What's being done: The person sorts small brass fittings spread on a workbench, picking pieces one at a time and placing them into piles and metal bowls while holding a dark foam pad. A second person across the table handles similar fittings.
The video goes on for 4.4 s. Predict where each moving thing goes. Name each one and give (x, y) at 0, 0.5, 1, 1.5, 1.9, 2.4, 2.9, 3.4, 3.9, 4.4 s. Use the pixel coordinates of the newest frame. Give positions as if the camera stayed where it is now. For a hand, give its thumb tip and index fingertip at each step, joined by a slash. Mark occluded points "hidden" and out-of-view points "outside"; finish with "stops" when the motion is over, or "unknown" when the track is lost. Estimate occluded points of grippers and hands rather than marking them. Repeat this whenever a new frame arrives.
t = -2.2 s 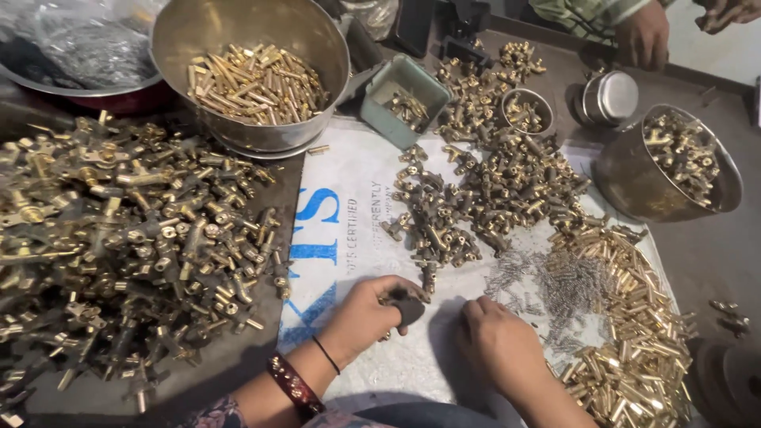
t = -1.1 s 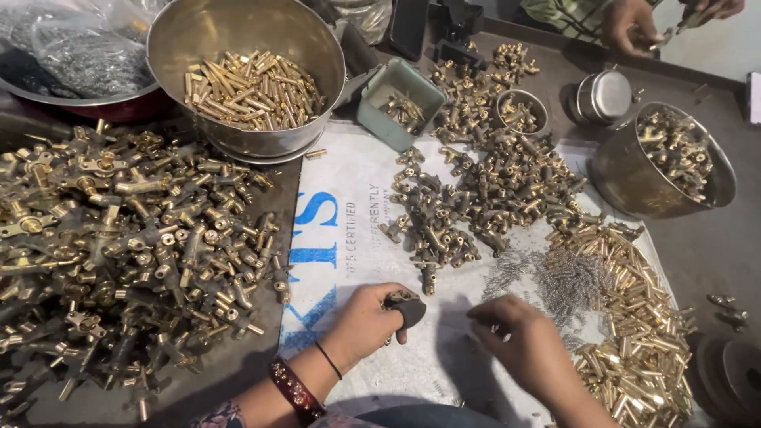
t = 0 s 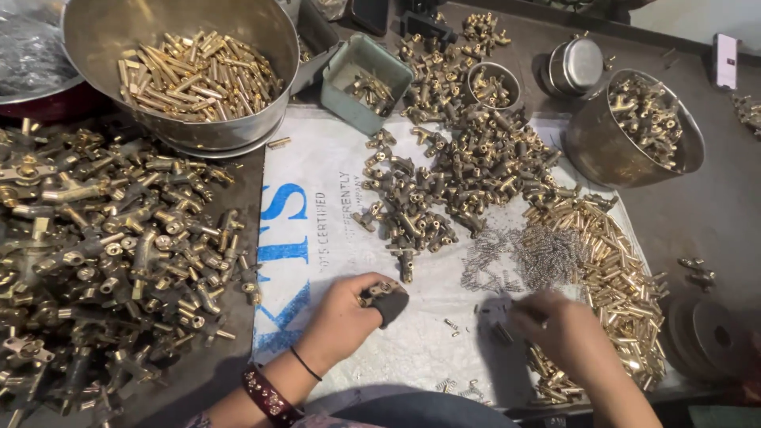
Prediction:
dark foam pad: (390, 307) (387, 302) (394, 318) (395, 322) (385, 294) (345, 259) (355, 262) (369, 271) (360, 264) (375, 281)
handful of brass fittings: (376, 294) (374, 289) (380, 300) (385, 303) (367, 317) (357, 296) (363, 300) (367, 306) (359, 296) (361, 308)
single brass fitting: hidden hidden hidden hidden hidden hidden hidden (383, 290) (394, 99) hidden
left hand: (394, 306)/(403, 294) (389, 302)/(400, 294) (394, 316)/(401, 304) (395, 321)/(408, 311) (388, 296)/(398, 308) (353, 247)/(376, 284) (357, 257)/(368, 277) (363, 279)/(378, 289) (359, 273)/(382, 272) (381, 277)/(389, 289)
right hand: (516, 310)/(517, 302) (495, 306)/(503, 292) (408, 278)/(407, 274) (411, 282)/(410, 279) (456, 287)/(451, 273) (510, 306)/(509, 294) (387, 289)/(386, 275) (388, 292)/(386, 264) (409, 98)/(407, 92) (401, 225)/(402, 198)

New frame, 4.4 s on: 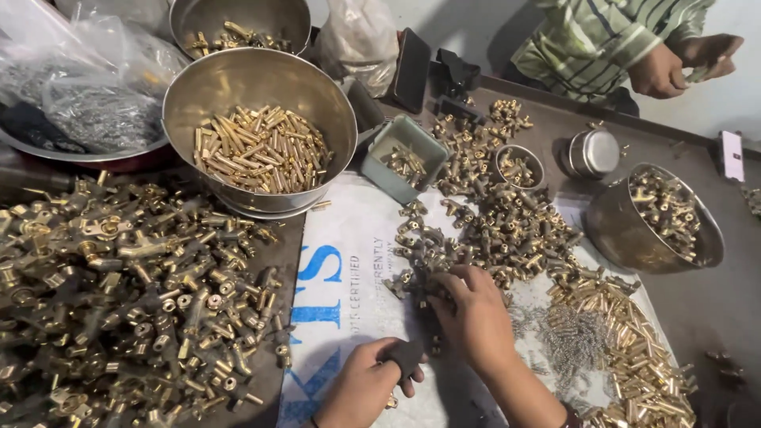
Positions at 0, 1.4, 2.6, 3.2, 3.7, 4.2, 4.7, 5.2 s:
dark foam pad: (405, 358) (417, 391) (420, 402) (433, 409) (436, 421) (427, 399) (398, 361) (394, 343)
handful of brass fittings: (390, 385) (405, 372) (412, 384) (422, 388) (421, 400) (407, 415) (393, 388) (395, 381)
left hand: (412, 354)/(419, 368) (423, 389)/(427, 373) (422, 404)/(432, 398) (419, 413)/(442, 398) (442, 421)/(443, 406) (430, 401)/(442, 404) (404, 355)/(416, 376) (399, 334)/(416, 369)
right hand: (435, 302)/(437, 275) (495, 369)/(491, 354) (518, 402)/(523, 387) (461, 401)/(460, 376) (455, 398)/(446, 386) (459, 404)/(452, 347) (491, 424)/(487, 408) (438, 380)/(435, 365)

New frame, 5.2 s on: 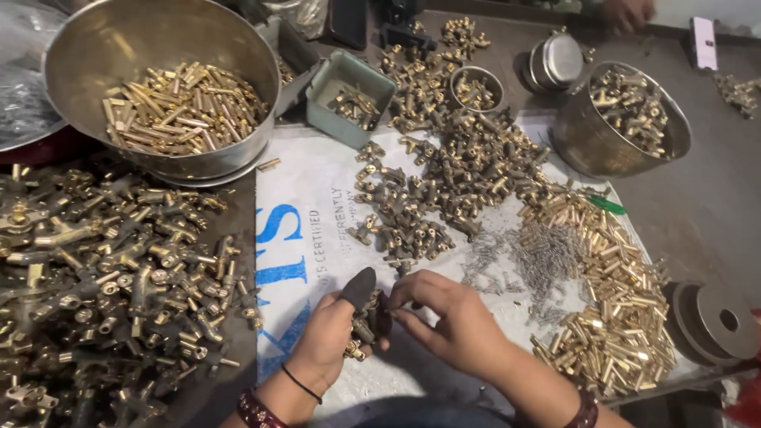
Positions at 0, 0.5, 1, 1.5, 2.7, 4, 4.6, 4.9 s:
dark foam pad: (359, 288) (368, 293) (375, 300) (373, 297) (395, 331) (390, 326) (396, 335) (391, 326)
handful of brass fittings: (365, 323) (367, 331) (367, 337) (367, 335) (386, 312) (382, 309) (388, 317) (378, 305)
left hand: (362, 278)/(385, 308) (369, 288)/(384, 306) (378, 299)/(392, 313) (373, 295)/(385, 312) (403, 326)/(411, 311) (397, 322)/(406, 309) (401, 333)/(414, 323) (399, 321)/(407, 308)
right hand: (405, 314)/(399, 301) (393, 317)/(396, 304) (393, 326)/(399, 315) (392, 323)/(397, 311) (465, 258)/(470, 250) (432, 276)/(430, 266) (524, 228)/(522, 220) (522, 243)/(524, 231)

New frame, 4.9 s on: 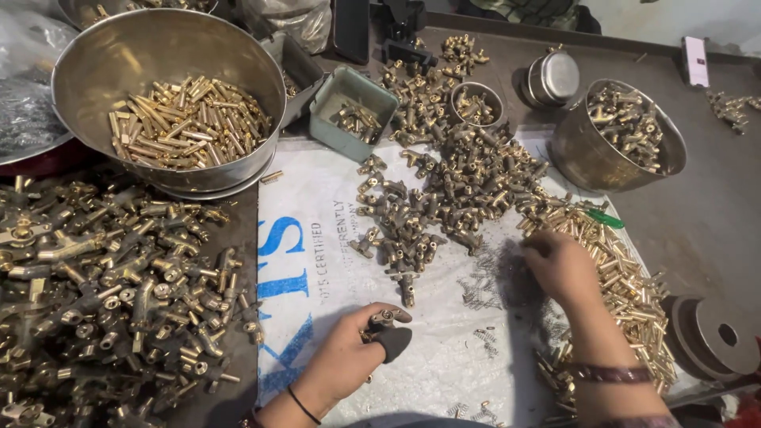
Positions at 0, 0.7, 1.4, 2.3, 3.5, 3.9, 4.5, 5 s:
dark foam pad: (394, 342) (393, 340) (397, 350) (414, 373) (417, 322) (419, 326) (413, 331) (419, 312)
handful of brass fittings: (380, 321) (382, 325) (386, 334) (404, 351) (420, 358) (416, 365) (418, 377) (415, 353)
left hand: (402, 337)/(409, 323) (399, 337)/(405, 332) (407, 346)/(409, 335) (426, 372)/(432, 361) (426, 313)/(439, 348) (427, 319)/(438, 356) (420, 325)/(438, 352) (417, 319)/(433, 324)
right hand: (523, 255)/(525, 243) (523, 215)/(521, 208) (423, 308)/(416, 296) (431, 351)/(426, 334) (536, 320)/(534, 307) (524, 318)/(525, 305) (468, 373)/(458, 361) (451, 338)/(451, 324)

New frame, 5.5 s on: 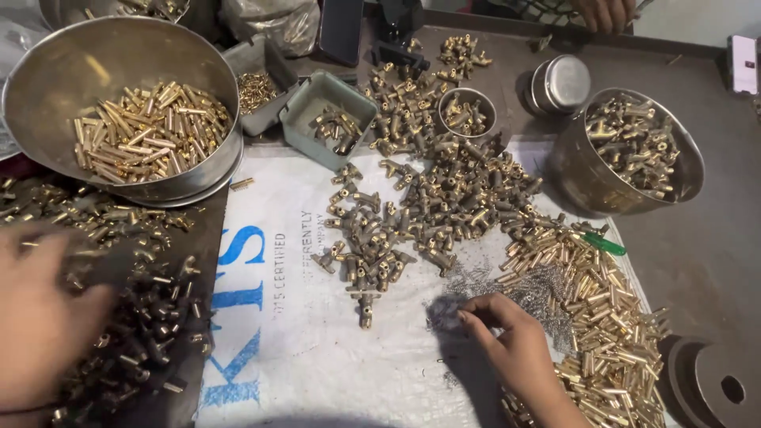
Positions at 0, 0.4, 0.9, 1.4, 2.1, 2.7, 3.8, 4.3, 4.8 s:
dark foam pad: (112, 271) (239, 266) (391, 342) (411, 363) (405, 351) (407, 361) (389, 327) stops
handful of brass fittings: hidden hidden (384, 322) (405, 343) (400, 333) (402, 341) (392, 361) stops
left hand: (103, 285)/(80, 237) (240, 275)/(250, 237) (392, 334)/(403, 328) (410, 361)/(427, 343) (404, 352)/(425, 337) (413, 361)/(414, 358) (397, 319)/(411, 364) (392, 330)/(410, 347) (396, 322)/(410, 361)
right hand: (467, 319)/(471, 312) (435, 267)/(449, 254) (499, 257)/(503, 249) (428, 336)/(432, 322) (506, 257)/(508, 243) (422, 331)/(417, 331) (443, 356)/(448, 345) (414, 360)/(415, 346) (417, 350)/(423, 340)

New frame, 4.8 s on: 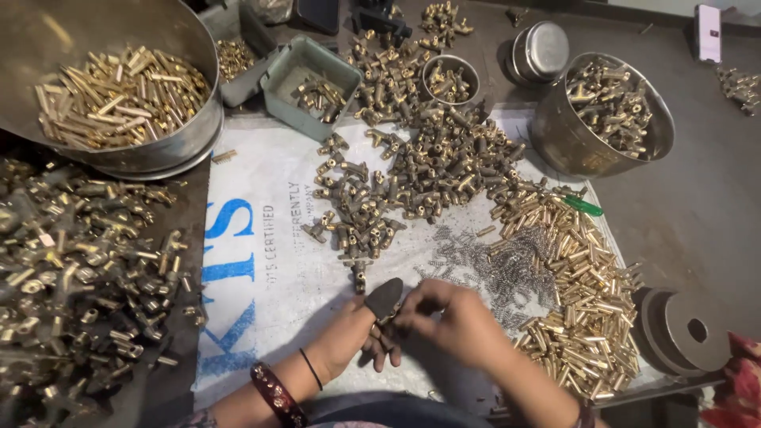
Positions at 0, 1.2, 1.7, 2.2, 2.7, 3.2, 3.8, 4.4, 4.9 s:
dark foam pad: (383, 298) (402, 341) (407, 336) (398, 325) (396, 318) (397, 333) (400, 328) (408, 336) (384, 305)
handful of brass fittings: (384, 328) (392, 321) (401, 319) (388, 310) (392, 301) (391, 315) (393, 311) (401, 316) (379, 330)
left hand: (387, 290)/(401, 327) (402, 344)/(419, 337) (396, 338)/(416, 329) (404, 325)/(410, 327) (401, 316)/(409, 315) (402, 331)/(411, 322) (390, 333)/(417, 317) (404, 336)/(415, 325) (392, 294)/(398, 328)
right hand: (409, 315)/(415, 305) (444, 227)/(446, 220) (442, 253)/(442, 240) (445, 276)/(441, 260) (428, 303)/(422, 288) (412, 312)/(412, 299) (484, 236)/(486, 224) (417, 300)/(418, 295) (460, 263)/(459, 250)

